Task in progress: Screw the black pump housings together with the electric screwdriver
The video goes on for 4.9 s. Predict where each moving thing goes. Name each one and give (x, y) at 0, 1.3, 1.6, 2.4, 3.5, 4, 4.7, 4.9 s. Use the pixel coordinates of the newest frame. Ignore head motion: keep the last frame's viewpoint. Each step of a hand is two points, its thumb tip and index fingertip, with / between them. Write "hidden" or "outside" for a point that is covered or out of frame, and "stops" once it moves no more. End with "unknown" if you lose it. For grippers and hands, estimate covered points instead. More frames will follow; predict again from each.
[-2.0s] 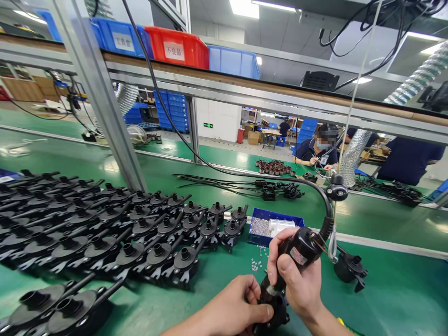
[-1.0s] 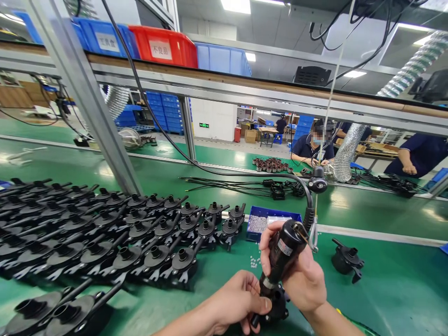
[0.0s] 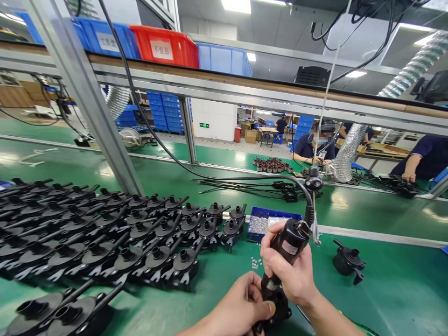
black electric screwdriver: (285, 257) (288, 262) (286, 262) (291, 261) (288, 261) (291, 253) (295, 255) (294, 255)
black pump housing: (276, 309) (278, 322) (276, 321) (284, 319) (268, 306) stops
left hand: (277, 309)/(269, 287) (275, 295)/(257, 305) (274, 298)/(258, 302) (286, 317)/(269, 313) (273, 287)/(262, 289) (245, 266)/(248, 276) (268, 276)/(257, 291) (265, 284)/(255, 294)
right hand: (265, 248)/(269, 235) (264, 260)/(267, 245) (263, 266)/(267, 249) (270, 260)/(272, 244) (268, 265)/(269, 250) (268, 243)/(271, 241) (277, 238)/(279, 236) (276, 239)/(279, 236)

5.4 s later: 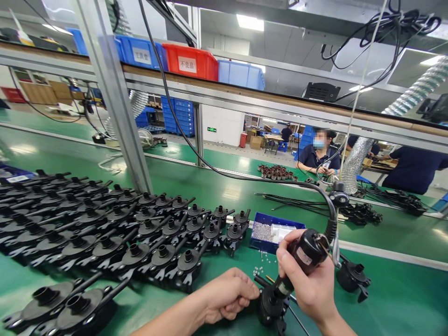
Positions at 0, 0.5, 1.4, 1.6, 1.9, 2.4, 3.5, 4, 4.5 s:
black electric screwdriver: (300, 264) (298, 257) (284, 256) (284, 254) (301, 255) (290, 263) (282, 267) (321, 260) (303, 258)
black pump housing: (273, 308) (278, 305) (274, 305) (273, 304) (265, 303) (263, 301) (263, 298) (269, 297) (272, 289)
left hand: (265, 300)/(250, 297) (268, 304)/(259, 296) (273, 304)/(259, 294) (273, 308)/(264, 294) (278, 330)/(275, 276) (280, 325)/(277, 275) (279, 324)/(276, 282) (272, 321)/(267, 263) (273, 320)/(269, 265)
right hand: (280, 247)/(284, 244) (287, 239)/(290, 236) (269, 236)/(274, 234) (268, 238)/(272, 232) (283, 242)/(289, 239) (273, 252)/(276, 247) (263, 256)/(267, 259) (302, 246)/(308, 242) (285, 249)/(289, 251)

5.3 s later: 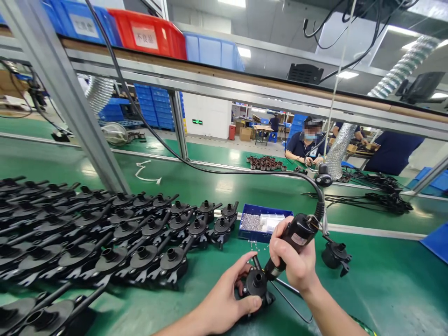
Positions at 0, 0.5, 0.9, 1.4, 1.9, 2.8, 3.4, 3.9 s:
black electric screwdriver: (289, 245) (291, 260) (288, 263) (287, 261) (294, 248) (278, 250) (278, 250) (282, 230)
black pump housing: (256, 287) (258, 284) (257, 286) (258, 288) (265, 297) (263, 298) (266, 297) (262, 289)
left hand: (262, 304)/(257, 254) (262, 296)/(261, 252) (264, 298)/(261, 254) (261, 298)/(257, 255) (275, 335)/(263, 267) (275, 333)/(263, 270) (276, 333)/(264, 275) (267, 320)/(258, 257)
right hand: (273, 235)/(278, 236) (272, 264)/(275, 258) (263, 279)/(268, 273) (263, 272)/(268, 268) (281, 238)/(286, 234) (258, 245)/(265, 245) (258, 240)/(261, 245) (267, 219)/(273, 219)

